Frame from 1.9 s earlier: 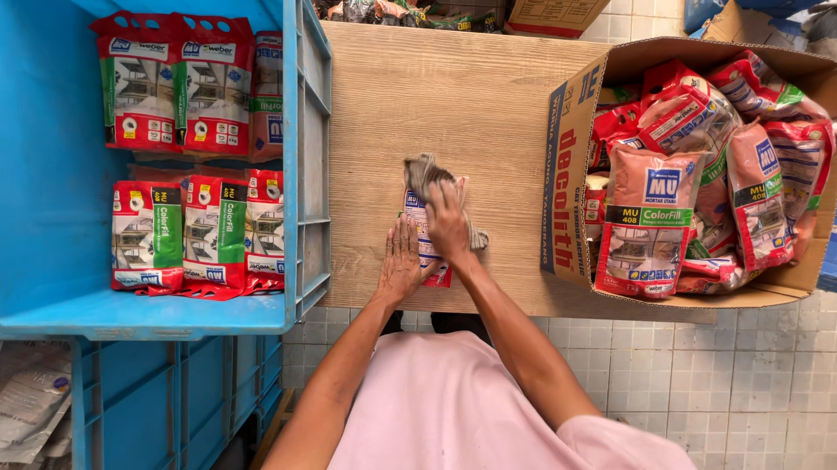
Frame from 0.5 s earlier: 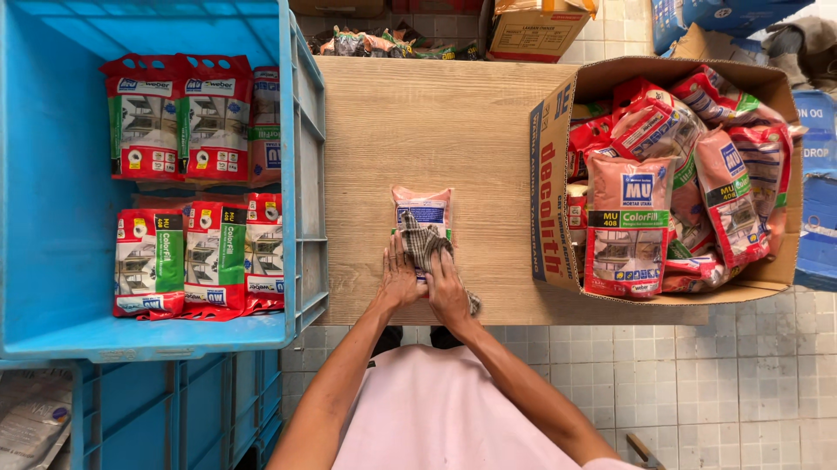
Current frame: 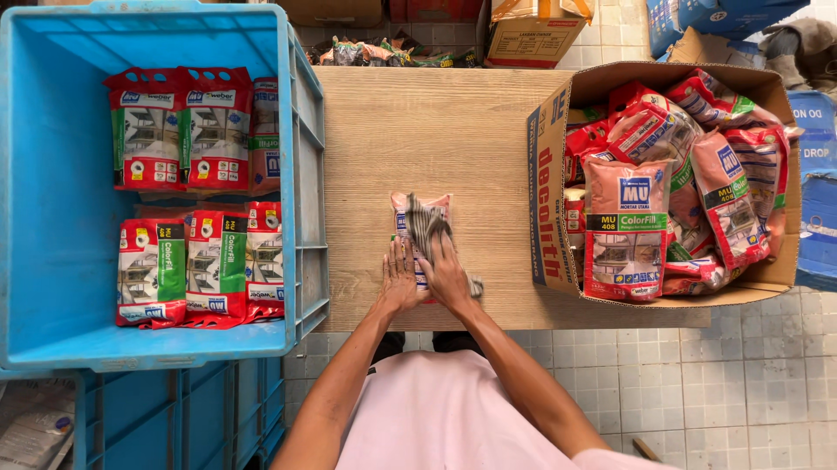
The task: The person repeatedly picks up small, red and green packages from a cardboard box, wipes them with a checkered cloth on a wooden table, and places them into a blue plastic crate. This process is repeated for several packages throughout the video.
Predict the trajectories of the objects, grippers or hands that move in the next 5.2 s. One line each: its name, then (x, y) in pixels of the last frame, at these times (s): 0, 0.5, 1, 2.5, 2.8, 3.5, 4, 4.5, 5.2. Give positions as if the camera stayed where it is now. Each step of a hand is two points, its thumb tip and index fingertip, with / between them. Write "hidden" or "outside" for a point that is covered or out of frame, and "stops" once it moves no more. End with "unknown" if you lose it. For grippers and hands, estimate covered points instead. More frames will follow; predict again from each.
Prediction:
checkered cloth: (430, 235) (442, 217) (423, 218) (420, 215) (439, 202) (409, 217) (426, 208) (419, 236) (421, 246)
right hand: (418, 259)/(432, 231) (436, 228)/(439, 214) (417, 227)/(420, 206) (419, 228)/(418, 208) (436, 213)/(443, 194) (387, 222)/(386, 204) (424, 215)/(427, 198) (417, 247)/(414, 226) (420, 253)/(421, 234)

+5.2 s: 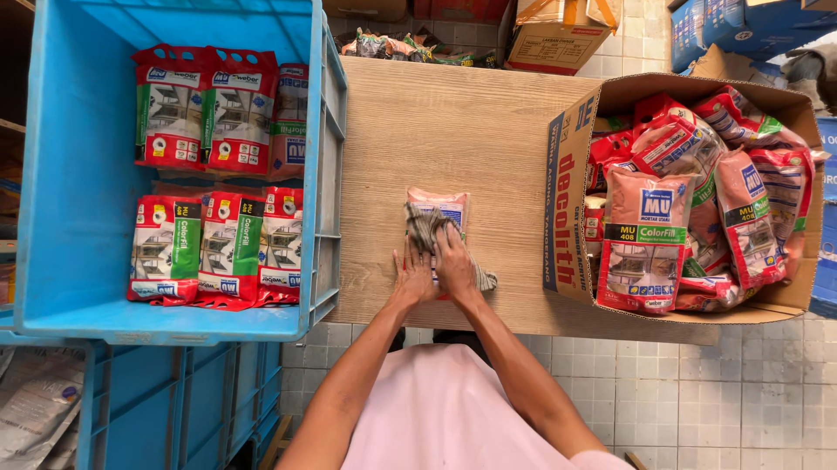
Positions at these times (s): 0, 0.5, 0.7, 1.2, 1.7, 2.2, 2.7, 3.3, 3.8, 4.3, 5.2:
checkered cloth: (437, 239) (448, 269) (446, 244) (448, 265) (446, 239) (450, 243) (450, 288) (439, 260) (429, 228) (433, 234) (444, 278)
left hand: (451, 288)/(428, 243) (438, 294)/(423, 248) (438, 294)/(423, 249) (438, 293)/(422, 249) (439, 292)/(423, 248) (439, 293)/(423, 248) (428, 292)/(424, 249) (431, 299)/(424, 272) (424, 297)/(422, 274) (417, 302)/(417, 297) (415, 235)/(440, 219)
right hand: (435, 246)/(437, 227) (448, 281)/(450, 262) (445, 262)/(445, 248) (447, 282)/(451, 259) (441, 251)/(444, 231) (444, 254)/(452, 231) (451, 299)/(449, 279) (422, 263)/(417, 246) (407, 228)/(403, 217) (420, 236)/(418, 217) (406, 283)/(399, 274)

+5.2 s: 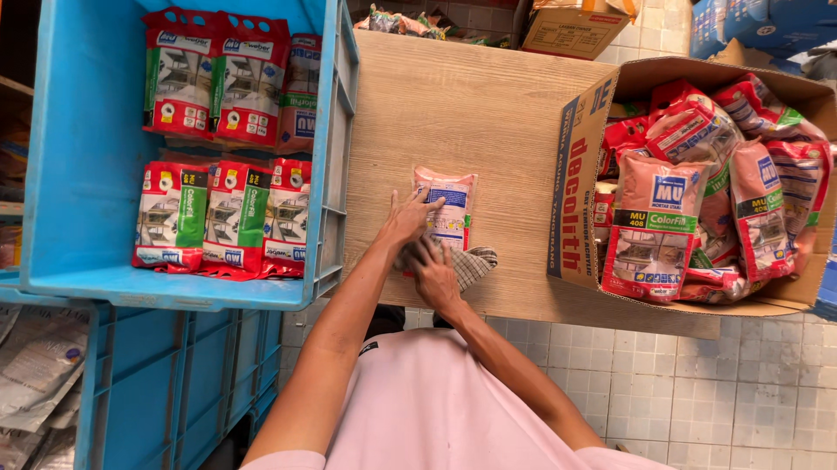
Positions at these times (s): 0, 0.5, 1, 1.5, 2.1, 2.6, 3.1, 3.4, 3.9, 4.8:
pink and red MU ColorFill package: (441, 222) (441, 222) (441, 222) (441, 222) (443, 223) (442, 222) (463, 224) (439, 226) stops
checkered cloth: (447, 261) (449, 238) (456, 255) (455, 248) (509, 249) stops
left hand: (419, 217)/(445, 202) (419, 230)/(445, 200) (416, 237)/(444, 203) (419, 236)/(441, 198) (430, 233)/(474, 222) (457, 232)/(471, 237) (456, 234)/(474, 237) (413, 237)/(426, 205) (426, 228)/(408, 199) (453, 256)/(436, 217)
right hand: (409, 264)/(403, 254) (450, 242)/(447, 224) (446, 263)/(445, 242) (455, 259)/(451, 239) (457, 261)/(472, 248) (435, 255)/(444, 251) (451, 261)/(468, 248) (411, 265)/(430, 258) (432, 259)/(454, 248) (492, 249)/(511, 221)

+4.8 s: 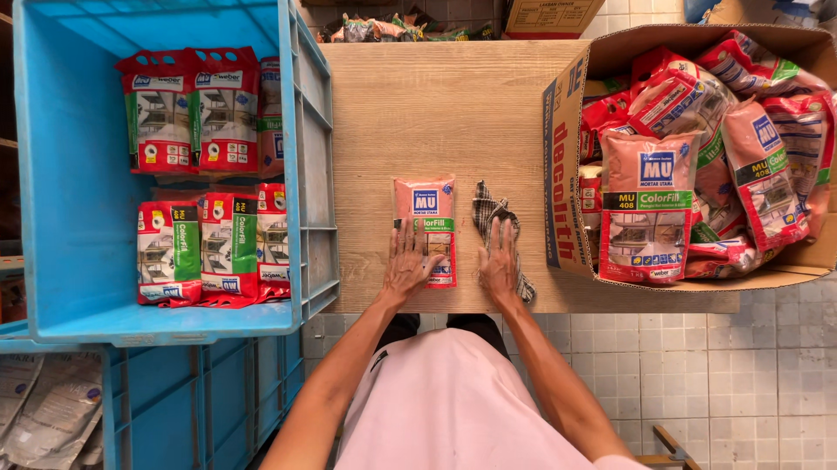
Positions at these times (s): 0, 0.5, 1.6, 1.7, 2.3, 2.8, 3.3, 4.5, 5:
checkered cloth: (500, 238) (435, 235) (438, 193) (422, 197) (432, 197) (443, 190) (426, 244) (423, 242) (425, 230)
left hand: (445, 257)/(423, 220) (438, 260)/(424, 226) (451, 274)/(422, 225) (450, 275)/(426, 229) (450, 272)/(421, 225) (445, 272)/(403, 235) (431, 284)/(407, 252) (430, 288)/(377, 255) (427, 278)/(374, 237)
right hand: (483, 246)/(498, 215) (425, 249)/(428, 226) (432, 194)/(427, 184) (406, 204)/(399, 184) (426, 197)/(416, 184) (437, 200)/(442, 179) (412, 252)/(405, 236) (388, 261)/(396, 259) (390, 246)/(393, 240)

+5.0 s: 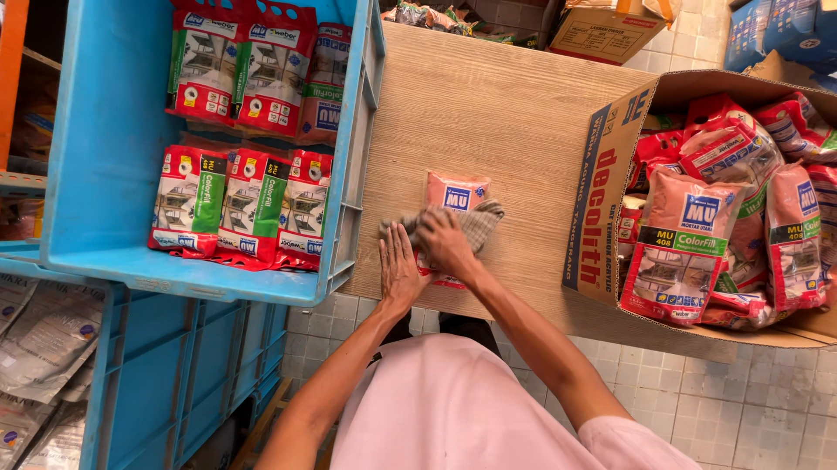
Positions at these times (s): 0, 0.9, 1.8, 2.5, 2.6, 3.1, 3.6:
checkered cloth: (451, 228) (462, 258) (470, 239) (470, 226) (474, 221) (468, 233) (465, 281)
left hand: (446, 276)/(402, 226) (402, 249)/(409, 212) (447, 207)/(450, 188) (444, 231)/(444, 192) (445, 234)/(442, 198) (432, 220)/(445, 193) (443, 227)/(448, 192)
right hand: (416, 238)/(418, 233) (414, 281)/(414, 269) (451, 233)/(455, 216) (465, 230)/(468, 208) (465, 222)/(472, 203) (462, 237)/(464, 217) (441, 287)/(436, 274)

